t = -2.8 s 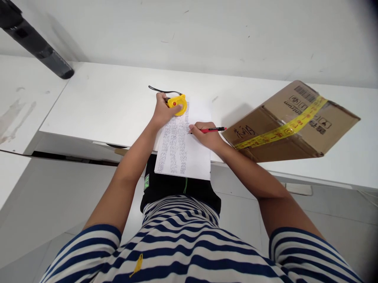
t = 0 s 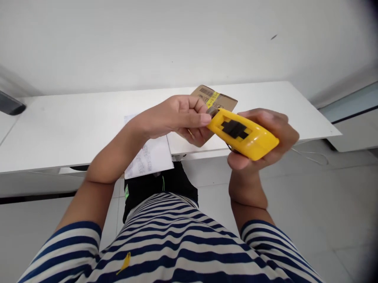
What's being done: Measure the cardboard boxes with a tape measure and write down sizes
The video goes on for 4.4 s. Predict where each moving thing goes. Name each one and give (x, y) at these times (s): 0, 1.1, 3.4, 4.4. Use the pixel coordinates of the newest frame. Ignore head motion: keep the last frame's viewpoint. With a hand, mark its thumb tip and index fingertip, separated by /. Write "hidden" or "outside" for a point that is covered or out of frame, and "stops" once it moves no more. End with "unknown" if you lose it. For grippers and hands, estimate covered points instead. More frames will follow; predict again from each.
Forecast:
yellow tape measure: (243, 134) (246, 112) (241, 106) (199, 129)
left hand: (207, 117)/(195, 116) (194, 93)/(185, 103) (187, 99)/(176, 106) (205, 77)/(200, 82)
right hand: (231, 170)/(256, 115) (251, 105)/(251, 105) (245, 107)/(244, 97) (181, 128)/(202, 112)

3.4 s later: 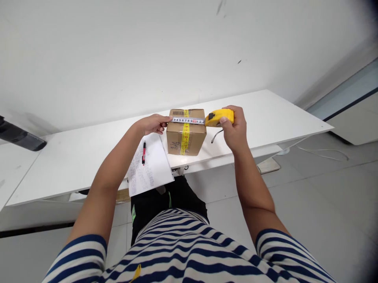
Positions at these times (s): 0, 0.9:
yellow tape measure: (220, 118) (190, 141)
left hand: (175, 119)/(167, 125) (189, 100)/(186, 104)
right hand: (221, 118)/(222, 110) (171, 142)/(187, 127)

